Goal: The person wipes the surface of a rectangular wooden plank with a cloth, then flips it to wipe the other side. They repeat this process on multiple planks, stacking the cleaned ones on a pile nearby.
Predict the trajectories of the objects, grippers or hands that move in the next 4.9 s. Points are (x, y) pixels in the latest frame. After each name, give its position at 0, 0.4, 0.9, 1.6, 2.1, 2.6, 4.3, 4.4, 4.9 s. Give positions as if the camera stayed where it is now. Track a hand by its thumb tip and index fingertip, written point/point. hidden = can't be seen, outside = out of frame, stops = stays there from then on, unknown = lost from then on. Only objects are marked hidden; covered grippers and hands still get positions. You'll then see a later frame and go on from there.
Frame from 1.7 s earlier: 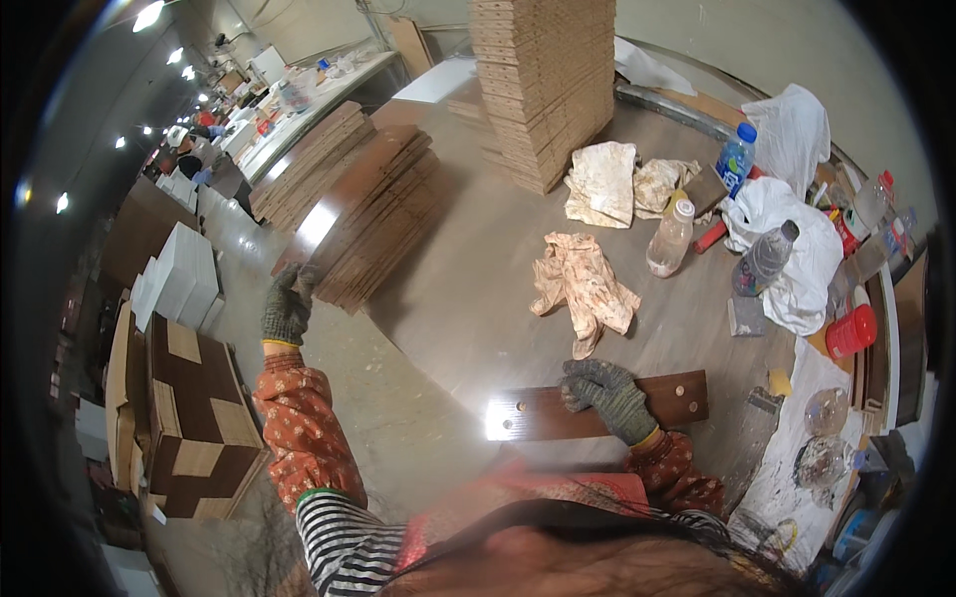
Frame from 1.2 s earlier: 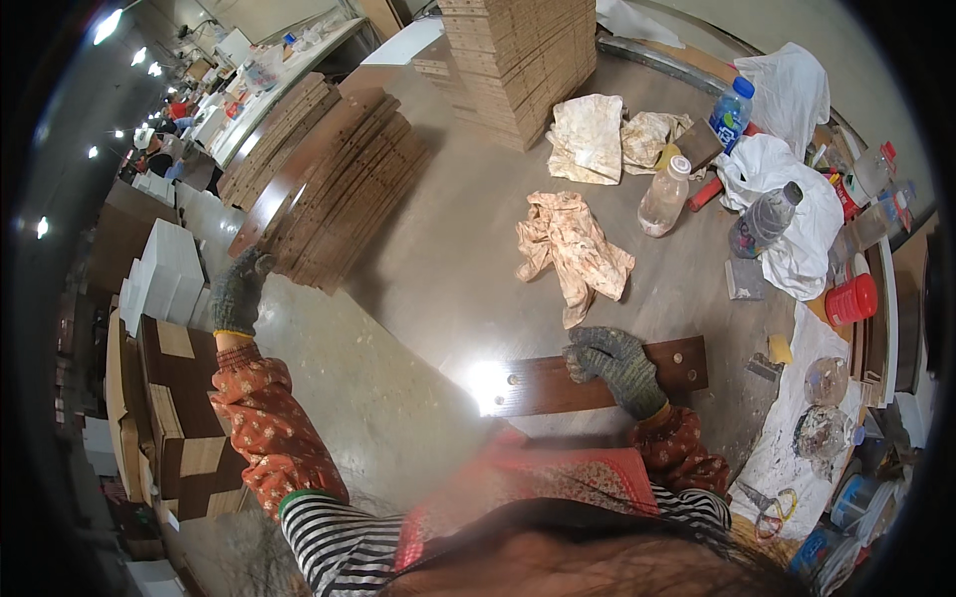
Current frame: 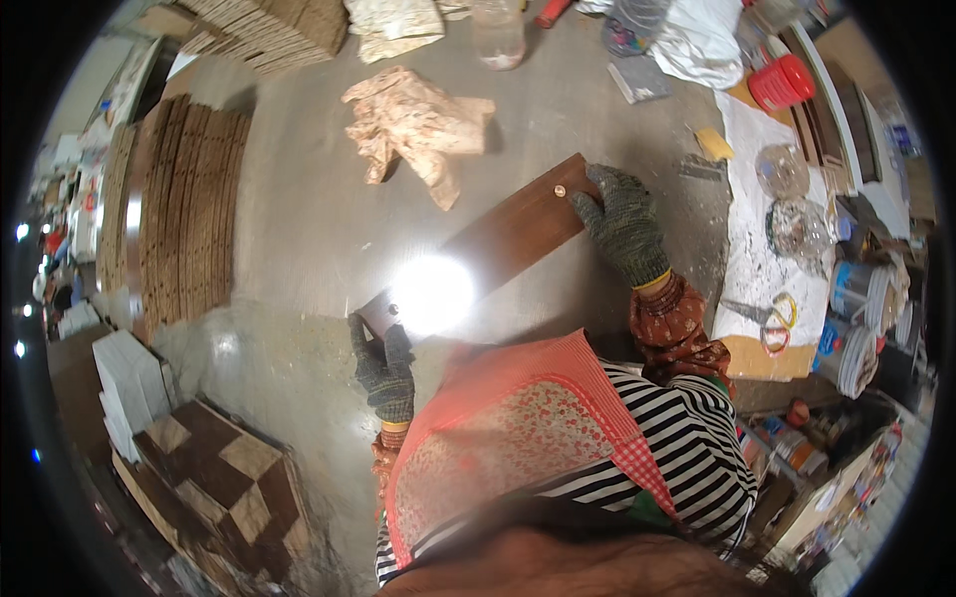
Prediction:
brown wooden plank: (478, 254) (463, 292) (257, 387) (398, 255) (419, 262) (421, 243) (420, 254) (419, 255) (421, 247)
stained peach cloth: (415, 127) (415, 127) (365, 117) (568, 138) (435, 156) (383, 248) (567, 116) stops
small yellow sandpaper piece: (713, 145) (713, 145) (713, 145) (713, 145) (713, 145) (713, 145) (408, 186) (398, 220) (405, 152)
left hand: (390, 331)/(356, 314) (395, 391)/(396, 374) (318, 474)/(322, 452) (383, 374)/(387, 356) (395, 353)/(402, 338) (400, 354)/(392, 337) (409, 356)/(394, 342) (407, 355)/(398, 339) (410, 361)/(392, 345)
right hand: (579, 197)/(592, 170) (419, 152)/(387, 102) (363, 164)/(337, 146) (580, 160)/(587, 126) (467, 200)/(436, 161) (426, 180)/(363, 203) (425, 215)/(398, 195) (417, 243)/(385, 225) (388, 353)/(377, 349)

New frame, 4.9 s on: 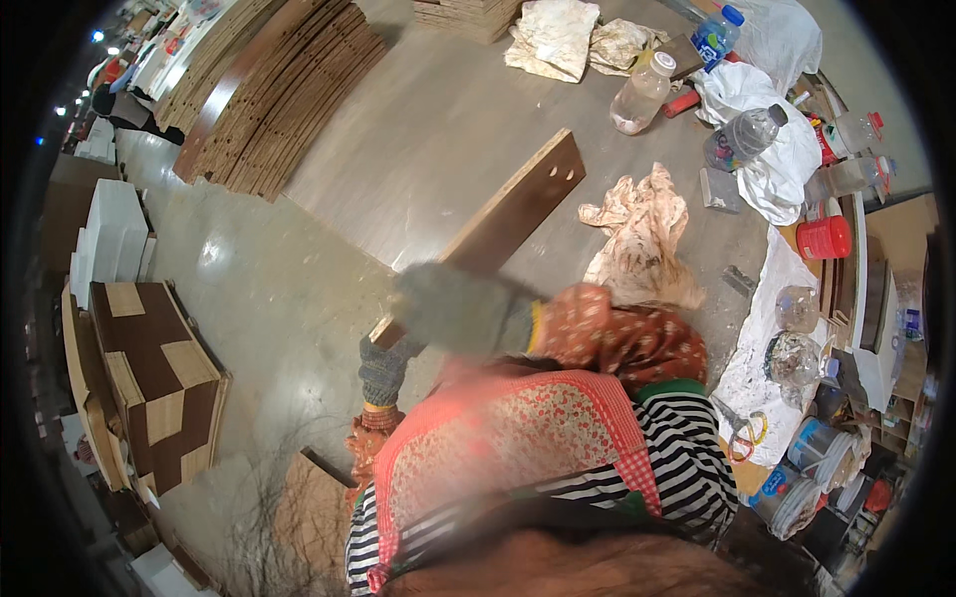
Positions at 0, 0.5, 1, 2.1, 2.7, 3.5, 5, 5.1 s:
brown wooden plank: (481, 242) (461, 254) (463, 249) (481, 238) (477, 242) (465, 245) (467, 236) (460, 236)
small yellow sandpaper piece: (522, 153) (545, 114) (546, 177) (554, 191) (585, 225) (570, 191) hidden (457, 244)
left hand: (415, 340)/(402, 318) (393, 341)/(385, 327) (382, 331)/(365, 307) (494, 274)/(488, 215) (495, 271)/(483, 210) (374, 332)/(370, 290) stops
right hand: (417, 317)/(408, 308) (542, 141)/(533, 116) (552, 185)/(545, 171) (556, 216)/(544, 195) (580, 253)/(571, 235) (567, 218)/(551, 193) (439, 331)/(415, 301) (482, 280)/(460, 256)

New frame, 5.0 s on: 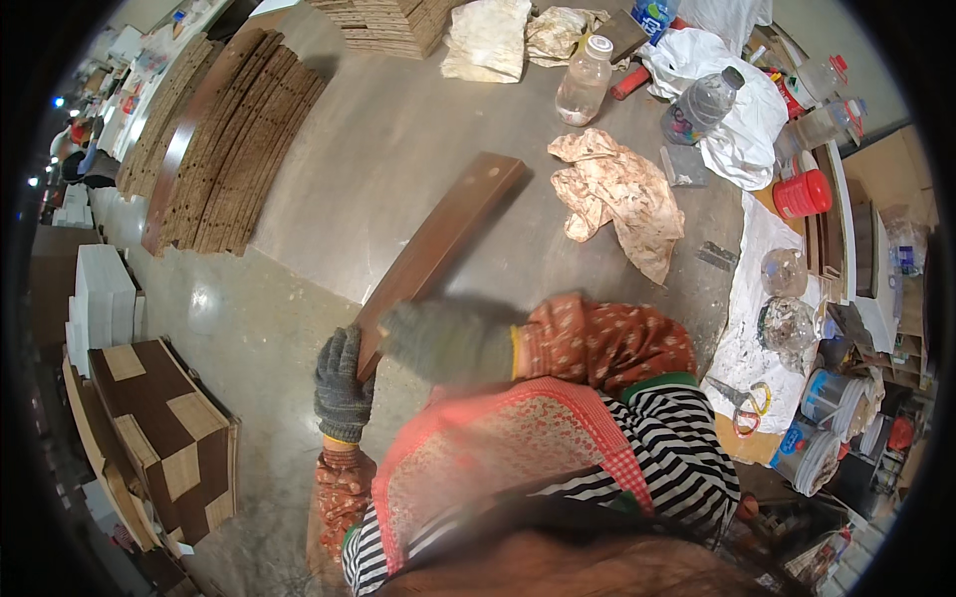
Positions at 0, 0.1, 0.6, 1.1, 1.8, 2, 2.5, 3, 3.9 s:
brown wooden plank: (433, 257) (426, 259) (428, 260) (431, 253) (433, 266) (412, 233) (387, 209) (394, 242) (433, 259)
small yellow sandpaper piece: hidden (421, 270) (491, 193) (524, 158) (487, 175) (439, 257) (430, 235) (516, 227) (561, 233)
left hand: (366, 366)/(352, 328) (365, 367)/(352, 329) (366, 368)/(351, 330) (400, 380)/(372, 340) (380, 354)/(391, 327) (359, 333)/(368, 310) (348, 312)/(352, 290) (437, 305)/(434, 279) (426, 252)/(454, 209)
right hand: (418, 359)/(390, 333) (452, 301)/(427, 280) (510, 219)/(476, 196) (523, 186)/(512, 160) (485, 201)/(473, 181) (459, 294)/(424, 272) (435, 278)/(403, 251) (506, 263)/(496, 234) (571, 247)/(568, 225)

